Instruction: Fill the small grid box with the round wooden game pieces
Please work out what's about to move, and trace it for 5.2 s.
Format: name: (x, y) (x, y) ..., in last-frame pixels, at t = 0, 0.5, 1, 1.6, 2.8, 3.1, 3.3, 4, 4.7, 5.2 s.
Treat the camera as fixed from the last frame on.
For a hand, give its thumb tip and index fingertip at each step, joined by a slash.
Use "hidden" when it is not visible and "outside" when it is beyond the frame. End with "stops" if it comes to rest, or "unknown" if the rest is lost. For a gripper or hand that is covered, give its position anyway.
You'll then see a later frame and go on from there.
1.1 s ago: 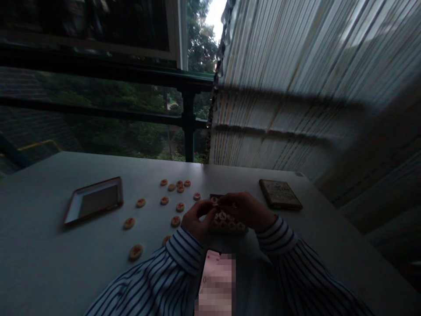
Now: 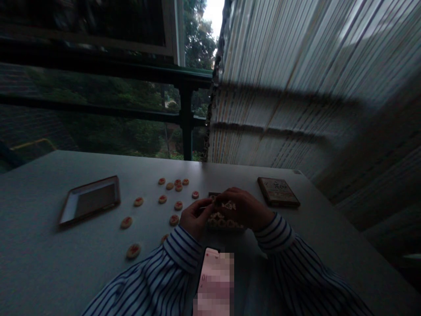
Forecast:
round wooden game piece: (216, 201) (233, 192) (235, 194) (236, 195) stops
left hand: (215, 206)/(213, 201) (211, 211)/(213, 205) stops
right hand: (219, 210)/(215, 204) (234, 196)/(231, 193) (236, 196)/(234, 194) (237, 198)/(236, 196) (236, 201)/(237, 200) (237, 201)/(236, 198) (236, 200)/(236, 199) (233, 199)/(237, 199) (238, 199)/(237, 198) (237, 200)/(237, 199)

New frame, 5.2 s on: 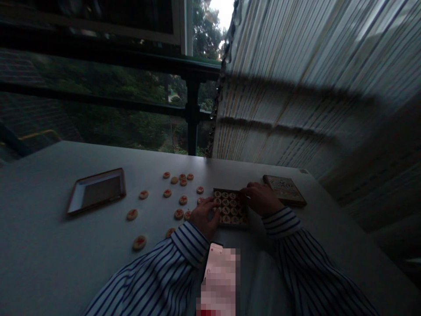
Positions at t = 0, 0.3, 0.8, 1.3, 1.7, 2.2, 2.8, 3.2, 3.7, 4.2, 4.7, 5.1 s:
left hand: (218, 210)/(220, 204) (218, 210)/(220, 204) (217, 210)/(220, 204) (218, 211)/(220, 206) (217, 210)/(220, 205) (218, 210)/(220, 205) (217, 210)/(219, 204) (215, 211)/(217, 202) (172, 197)/(172, 189) (170, 223)/(172, 212) (173, 233)/(179, 224) (173, 232)/(179, 223)
right hand: (243, 197)/(241, 197) (244, 198)/(242, 197) (245, 197)/(242, 197) (243, 197)/(242, 197) (243, 197)/(242, 197) (250, 190)/(247, 190) (254, 209)/(248, 201) (254, 215)/(248, 207) (257, 209)/(253, 206) (234, 214)/(229, 210) (216, 228)/(212, 227) (217, 229)/(212, 228)

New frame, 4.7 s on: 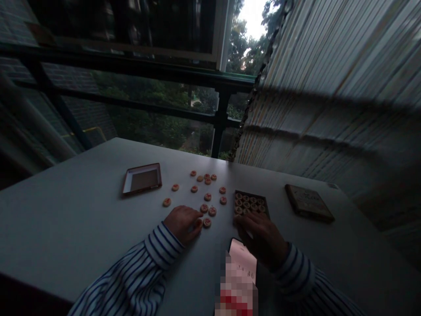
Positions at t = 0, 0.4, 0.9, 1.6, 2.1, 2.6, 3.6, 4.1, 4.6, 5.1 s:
round wooden game piece: (198, 224) (198, 222) (203, 214) (227, 205) (247, 199) (252, 205) (252, 213) (254, 212) (256, 213) (263, 212)
left hand: (199, 224)/(204, 217) (199, 223)/(203, 217) (203, 218)/(209, 208) (226, 209)/(233, 201) (245, 204)/(252, 194) (250, 211)/(255, 202) (252, 214)/(249, 206) (252, 212)/(248, 207) (251, 212)/(249, 208) (241, 210)/(244, 205)
right hand: (240, 225)/(235, 225) (240, 226)/(235, 225) (242, 224)/(237, 223) (265, 214)/(259, 212) (269, 212)/(265, 208) (261, 210)/(256, 207) (258, 217)/(254, 211) (258, 217)/(254, 211) (256, 222)/(254, 212) (265, 218)/(262, 210)

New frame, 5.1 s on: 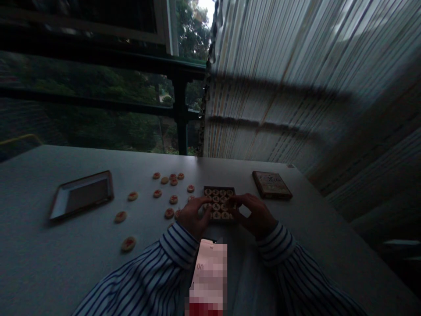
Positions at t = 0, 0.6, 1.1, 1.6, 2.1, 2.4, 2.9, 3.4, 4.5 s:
round wooden game piece: (230, 204) (235, 206) (234, 210) (234, 211) (234, 211) stops
right hand: (232, 209)/(229, 202) (237, 210)/(235, 203) (235, 215)/(233, 207) (235, 216)/(233, 209) (236, 217)/(232, 209) (236, 217)/(232, 208) (236, 217)/(233, 210) (237, 217)/(233, 210) (237, 214)/(234, 205)

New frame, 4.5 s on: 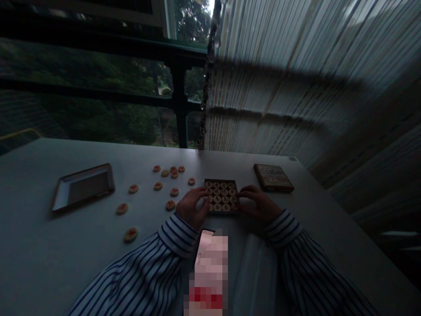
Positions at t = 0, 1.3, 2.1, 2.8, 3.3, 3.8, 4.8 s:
round wooden game piece: (179, 206) (179, 206) (179, 206) (182, 199) (194, 200) (209, 209) (216, 212)
left hand: (207, 200)/(209, 194) (180, 196)/(180, 189) (182, 205)/(183, 204) (184, 201)/(185, 199) (197, 204)/(200, 197) (211, 215)/(213, 204) (216, 218)/(216, 210)
right hand: (238, 206)/(235, 197) (239, 196)/(234, 191) (227, 210)/(221, 204) (229, 210)/(223, 204) (230, 209)/(223, 205) (227, 214)/(223, 209) (223, 219)/(218, 212)

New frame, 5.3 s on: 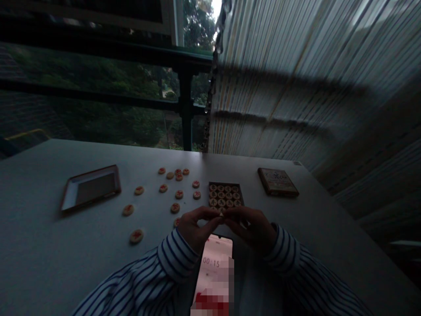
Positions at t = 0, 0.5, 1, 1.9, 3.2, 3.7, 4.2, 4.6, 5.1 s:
round wooden game piece: (222, 217) (221, 218) (221, 215) (222, 215) (230, 205) stops
left hand: (222, 219)/(221, 216) (221, 218)/(221, 216) (221, 215)/(218, 212) (220, 214)/(219, 210) (212, 211)/(211, 206) stops
right hand: (227, 223)/(223, 217) (229, 223)/(221, 216) (227, 225)/(222, 213) (227, 220)/(222, 210) (233, 210)/(232, 202) stops

